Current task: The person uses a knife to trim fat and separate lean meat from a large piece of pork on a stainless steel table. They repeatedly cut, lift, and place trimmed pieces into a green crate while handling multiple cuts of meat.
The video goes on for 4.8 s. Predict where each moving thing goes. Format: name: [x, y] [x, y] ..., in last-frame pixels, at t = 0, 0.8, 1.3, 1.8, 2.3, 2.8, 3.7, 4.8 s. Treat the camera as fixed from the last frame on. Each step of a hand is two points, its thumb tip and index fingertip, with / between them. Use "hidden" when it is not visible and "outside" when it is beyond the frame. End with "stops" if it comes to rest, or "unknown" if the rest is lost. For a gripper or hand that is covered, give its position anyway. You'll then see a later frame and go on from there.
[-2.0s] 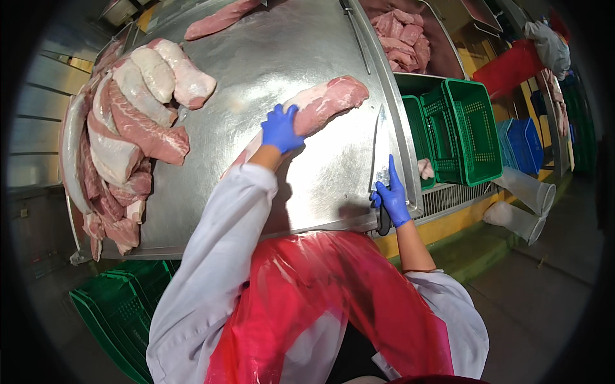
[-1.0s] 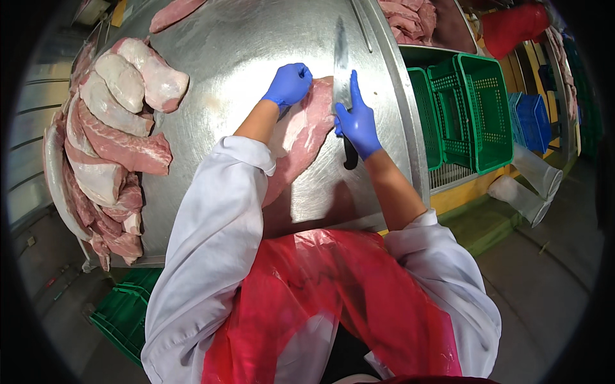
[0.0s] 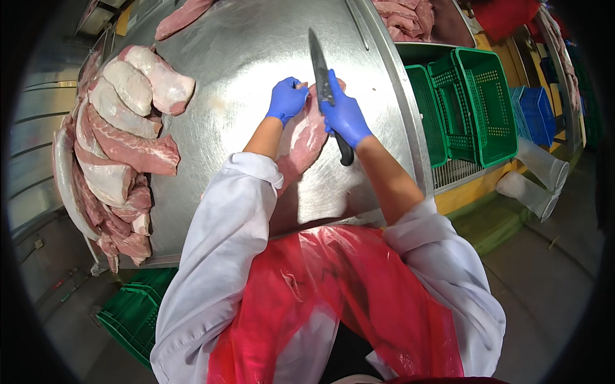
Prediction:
large knife with black handle: [327, 94] [324, 107] [350, 143] [323, 132] [307, 139] [296, 154] [269, 175] [252, 193]
long pork loin: [303, 142] [293, 143] [290, 147] [286, 147] [276, 144] [271, 143] [257, 156] hidden
thin strip of pork fat: [302, 88] [312, 77] [301, 81] [300, 78] [281, 76] [270, 91] [228, 145] hidden
left hand: [304, 87]/[301, 92] [318, 67]/[311, 71] [307, 61]/[304, 64] [306, 55]/[304, 57] [290, 46]/[289, 48] [281, 37]/[280, 41] [204, 33]/[210, 42] unknown
right hand: [328, 108]/[334, 76] [336, 124]/[327, 92] [352, 148]/[334, 117] [334, 144]/[317, 113] [316, 148]/[302, 118] [301, 167]/[292, 133] [271, 182]/[265, 149] [254, 201]/[245, 167]

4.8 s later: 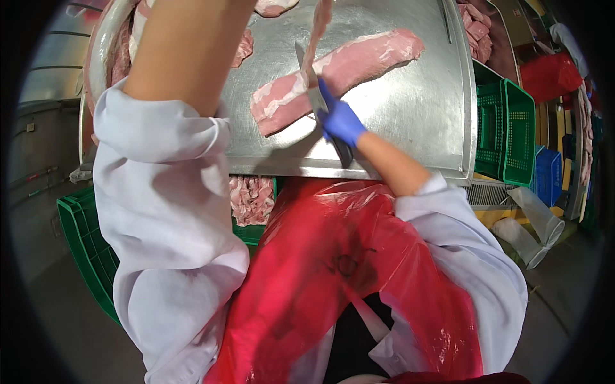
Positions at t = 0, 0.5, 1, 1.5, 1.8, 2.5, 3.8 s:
large knife with black handle: [320, 106] [314, 124] [282, 108] [281, 141] [339, 124] [439, 109] [421, 63]
long pork loin: hidden hidden [328, 74] [341, 69] [341, 69] [368, 61] [341, 95]
thin strip of pork fat: hidden hidden [220, 78] [497, 147] hidden hidden hidden
right hand: [320, 113]/[323, 80] [319, 136]/[316, 104] [291, 121]/[284, 91] [287, 148]/[273, 120] [348, 140]/[333, 103] [435, 123]/[449, 103] [425, 74]/[422, 51]

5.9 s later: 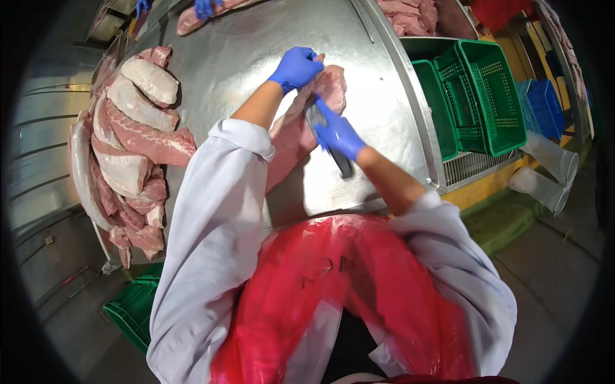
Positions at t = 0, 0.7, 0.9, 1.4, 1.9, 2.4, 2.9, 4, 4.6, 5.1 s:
large knife with black handle: [319, 125] [293, 145] [294, 163] [270, 162] [255, 203] [278, 135] [281, 125] [272, 204] [289, 187] [280, 133]
long pork loin: [298, 130] [287, 135] [283, 138] [269, 152] [271, 151] [271, 151] [273, 148] [262, 157] [263, 158] [263, 151]
wide strip of pork trimming: [312, 79] [289, 95] [268, 102] [216, 150] [125, 253] hidden hidden hidden hidden hidden
small scrap of fat: hidden hidden hidden hidden hidden hidden [236, 177] [217, 196] [218, 268] hidden
left hand: [322, 63]/[317, 69] [302, 59]/[302, 60] [268, 51]/[272, 59] [177, 73]/[185, 73] [94, 295]/[84, 276] [211, 264]/[203, 258] [233, 180]/[234, 180] [217, 199]/[216, 199] [216, 268]/[215, 271] [267, 186]/[245, 164]
right hand: [319, 126]/[319, 95] [296, 150]/[293, 118] [298, 175]/[292, 143] [277, 174]/[270, 145] [256, 203]/[243, 178] [281, 145]/[279, 114] [282, 134]/[278, 104] [278, 208]/[253, 195] [304, 198]/[286, 174] [287, 141]/[279, 113]

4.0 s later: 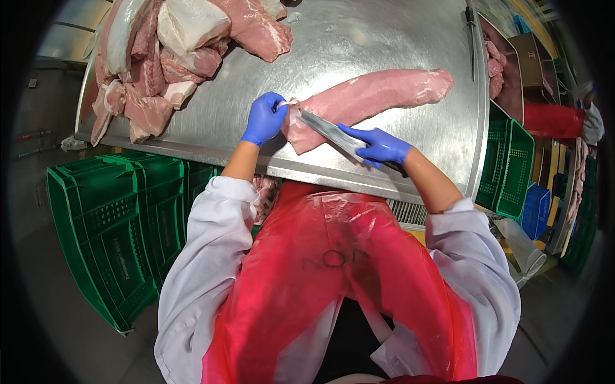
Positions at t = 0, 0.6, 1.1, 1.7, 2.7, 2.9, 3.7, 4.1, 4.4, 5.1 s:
large knife with black handle: [348, 142] [371, 136] [385, 90] [398, 170] [463, 200] [471, 192] [471, 203] [465, 186] [439, 168] [420, 116]
long pork loin: [363, 96] [366, 97] [371, 92] [418, 93] [444, 127] [519, 94] hidden hidden hidden hidden
small scrap of fat: [286, 103] [218, 185] hidden hidden hidden hidden hidden hidden hidden hidden
honing steel: [472, 40] [472, 40] [472, 40] [472, 40] [472, 40] [472, 40] [447, 57] [393, 104] [382, 119] [388, 138]
left hand: [285, 105]/[282, 105] [216, 184]/[213, 188] [339, 126]/[335, 93] [312, 70]/[306, 66] [441, 99]/[438, 94] [503, 61]/[504, 60] [455, 102]/[457, 101] [375, 68]/[379, 61] [353, 133]/[342, 126] [383, 178]/[382, 189]
right hand: [353, 148]/[331, 123] [382, 153]/[374, 124] [387, 99]/[395, 75] [400, 189]/[409, 159] [454, 220]/[466, 207] [463, 210]/[478, 195] [463, 219]/[477, 206] [457, 203]/[472, 184] [441, 192]/[446, 163] [421, 142]/[423, 113]

